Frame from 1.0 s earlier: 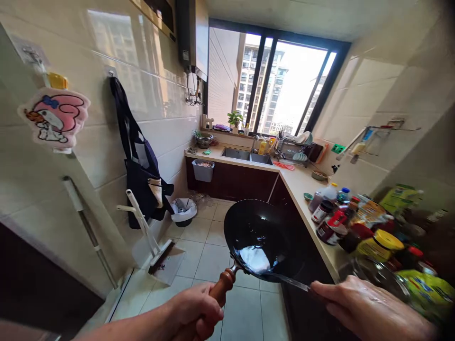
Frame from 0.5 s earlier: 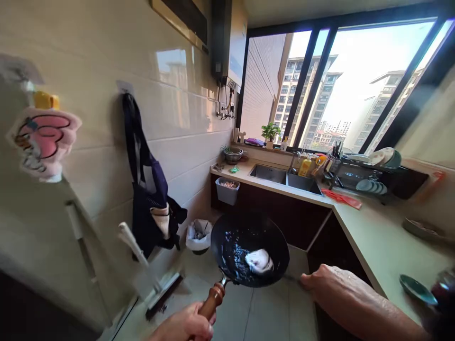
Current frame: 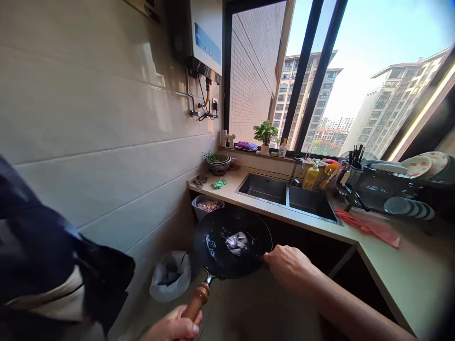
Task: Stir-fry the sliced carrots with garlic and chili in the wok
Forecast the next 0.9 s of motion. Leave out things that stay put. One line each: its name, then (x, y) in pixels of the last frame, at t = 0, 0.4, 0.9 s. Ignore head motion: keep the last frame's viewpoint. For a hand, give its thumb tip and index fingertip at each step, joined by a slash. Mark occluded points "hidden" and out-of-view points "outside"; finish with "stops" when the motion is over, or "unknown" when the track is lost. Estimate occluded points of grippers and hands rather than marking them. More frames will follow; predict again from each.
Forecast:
black wok with wooden handle: (232, 242) (249, 191) (260, 172)
metal spatula with wooden handle: (256, 255) (264, 201) (285, 179)
left hand: (197, 326)/(192, 323) (237, 218)/(232, 223) (261, 184)/(254, 187)
right hand: (278, 267)/(273, 274) (281, 202)/(275, 204) (295, 183)/(290, 186)

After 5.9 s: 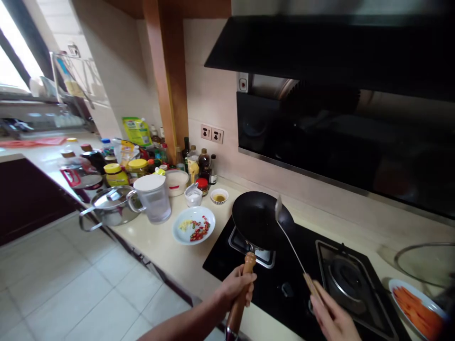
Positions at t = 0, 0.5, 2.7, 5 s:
metal spatula with wooden handle: (296, 258) (281, 241) (273, 242) hidden
left hand: (257, 274)/(252, 273) (255, 285)/(249, 285) (238, 282)/(239, 283) unknown
right hand: (312, 300)/(307, 282) (304, 249)/(293, 243) (291, 261)/(288, 253) unknown

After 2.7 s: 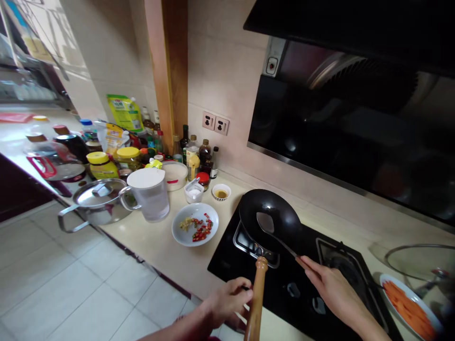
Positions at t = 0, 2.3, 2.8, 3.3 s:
metal spatula with wooden handle: (286, 246) hidden (278, 250) (272, 251)

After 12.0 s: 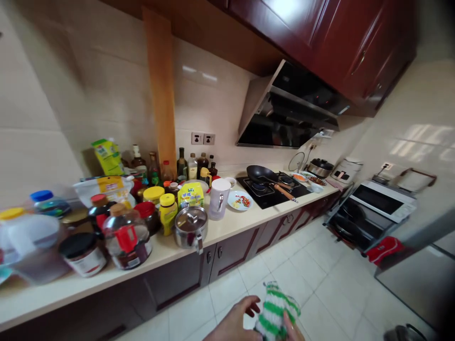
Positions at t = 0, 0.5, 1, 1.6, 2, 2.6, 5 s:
green and white striped cloth: hidden (288, 264) (274, 227) (265, 201) (254, 196) (246, 199) (274, 183)
white plate of chopped garlic and chili: (240, 201) (240, 201) (240, 201) (240, 201) (242, 205) (244, 213) (242, 201)
left hand: outside/(259, 310) (287, 251)/(285, 252) (258, 223)/(256, 227) (240, 207)/(236, 207) unknown

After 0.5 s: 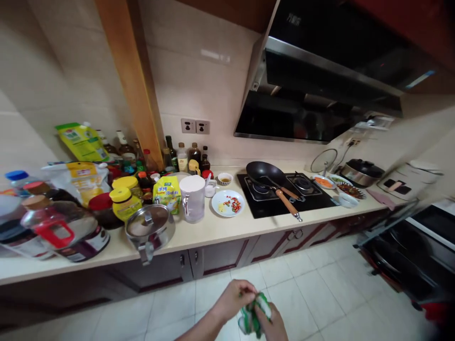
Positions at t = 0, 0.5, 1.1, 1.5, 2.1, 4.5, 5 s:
green and white striped cloth: (255, 314) (259, 248) (261, 207) (250, 199) (237, 201) (283, 186) (282, 182)
white plate of chopped garlic and chili: (228, 204) (228, 204) (229, 203) (227, 209) (224, 220) (231, 204) (231, 204)
left hand: (255, 298)/(254, 296) (233, 240)/(231, 243) (225, 210)/(221, 210) unknown

